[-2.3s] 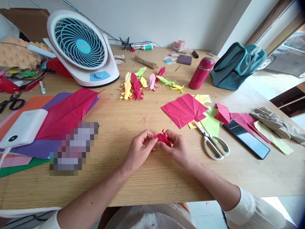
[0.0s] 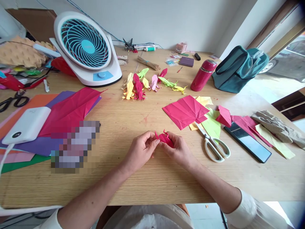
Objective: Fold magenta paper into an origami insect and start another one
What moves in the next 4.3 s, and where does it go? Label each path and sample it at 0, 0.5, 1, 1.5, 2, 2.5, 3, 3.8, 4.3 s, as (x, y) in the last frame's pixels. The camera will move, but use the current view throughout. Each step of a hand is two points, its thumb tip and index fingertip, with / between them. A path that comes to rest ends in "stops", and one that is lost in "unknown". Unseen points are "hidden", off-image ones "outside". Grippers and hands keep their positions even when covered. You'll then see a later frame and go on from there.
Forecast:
left hand: (161, 140)/(158, 143) (152, 136)/(155, 134) (153, 141)/(161, 140) (153, 140)/(158, 139) (154, 140)/(159, 141) (156, 141)/(156, 144) (154, 141)/(154, 145) (154, 141)/(157, 139) (158, 145)/(164, 146)

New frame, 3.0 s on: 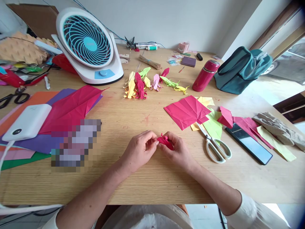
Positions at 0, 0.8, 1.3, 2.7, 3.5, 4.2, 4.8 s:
magenta origami insect: (164, 141) (167, 138) (170, 138) (170, 138) (169, 141) (167, 147) (166, 145)
left hand: (155, 141)/(156, 145) (156, 141)/(159, 139) (160, 145)/(166, 146) (161, 145)/(158, 148) (158, 143)/(154, 146) (159, 150)/(155, 145) (162, 148)/(158, 143)
right hand: (159, 144)/(164, 146) (160, 141)/(163, 146) (164, 140)/(166, 142) (162, 141)/(168, 145) (160, 143)/(166, 146) (158, 151)/(164, 152) (156, 151)/(162, 150)

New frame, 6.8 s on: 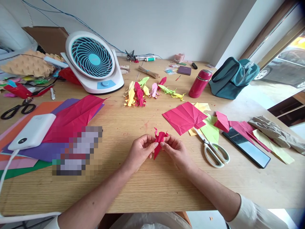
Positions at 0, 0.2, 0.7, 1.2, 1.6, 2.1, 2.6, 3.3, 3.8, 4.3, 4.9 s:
magenta origami insect: (159, 142) (159, 141) (159, 142) (159, 141) (159, 142) (159, 142) (159, 141) (159, 142) (158, 142) (152, 145) (152, 143)
left hand: (160, 142)/(157, 143) (160, 142)/(157, 144) (161, 143)/(157, 142) (161, 143)/(158, 143) (161, 143)/(158, 143) (159, 143)/(156, 145) (160, 144)/(156, 145) (161, 144)/(159, 145) (160, 142)/(158, 144) (158, 145)/(157, 146) (150, 141)/(152, 146)
right hand: (160, 142)/(162, 145) (161, 142)/(161, 144) (161, 141)/(161, 144) (160, 142)/(161, 145) (160, 142)/(161, 144) (160, 142)/(162, 144) (161, 142)/(162, 145) (161, 143)/(162, 145) (160, 144)/(162, 142) (160, 142)/(158, 141) (151, 155)/(152, 153)

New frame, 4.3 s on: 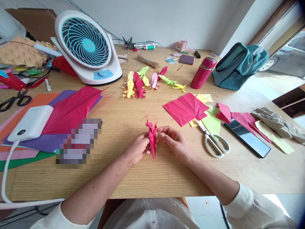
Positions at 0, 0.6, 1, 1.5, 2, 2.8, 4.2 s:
magenta origami insect: (152, 136) (152, 134) (156, 132) (158, 132) (150, 126) (153, 130) (160, 134)
left hand: (159, 136)/(158, 137) (151, 132)/(152, 137) (151, 134)/(155, 138) (162, 137)/(160, 138) (155, 128)/(153, 132) (160, 133)/(159, 134) (157, 131)/(160, 137)
right hand: (160, 133)/(158, 132) (152, 146)/(153, 144) (155, 144)/(157, 149) (158, 140)/(159, 148) (154, 145)/(157, 149) (155, 139)/(158, 141) (162, 133)/(163, 133)

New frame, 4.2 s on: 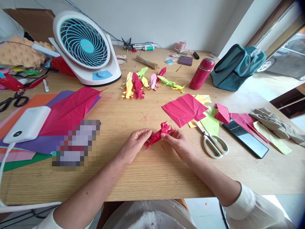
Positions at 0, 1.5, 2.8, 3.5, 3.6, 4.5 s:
magenta origami insect: (158, 135) (153, 135) stops
left hand: (156, 132)/(158, 138) (157, 136)/(156, 135) stops
right hand: (160, 134)/(162, 134) (162, 142)/(154, 139) (160, 143)/(157, 143) (159, 135)/(164, 137) (159, 135)/(163, 136) (157, 136)/(161, 130)

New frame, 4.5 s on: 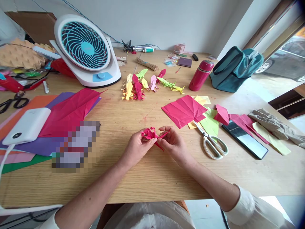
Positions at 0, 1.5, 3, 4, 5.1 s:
magenta origami insect: (152, 135) (159, 137) (166, 132) (164, 131) (161, 132)
left hand: (158, 138)/(157, 136) (158, 142)/(156, 128) (157, 138)/(156, 141) (160, 138)/(156, 132) (160, 139)/(160, 138)
right hand: (157, 137)/(161, 131) (156, 141)/(159, 141) (160, 137)/(163, 135) (157, 139)/(165, 132) (159, 138)/(161, 137)

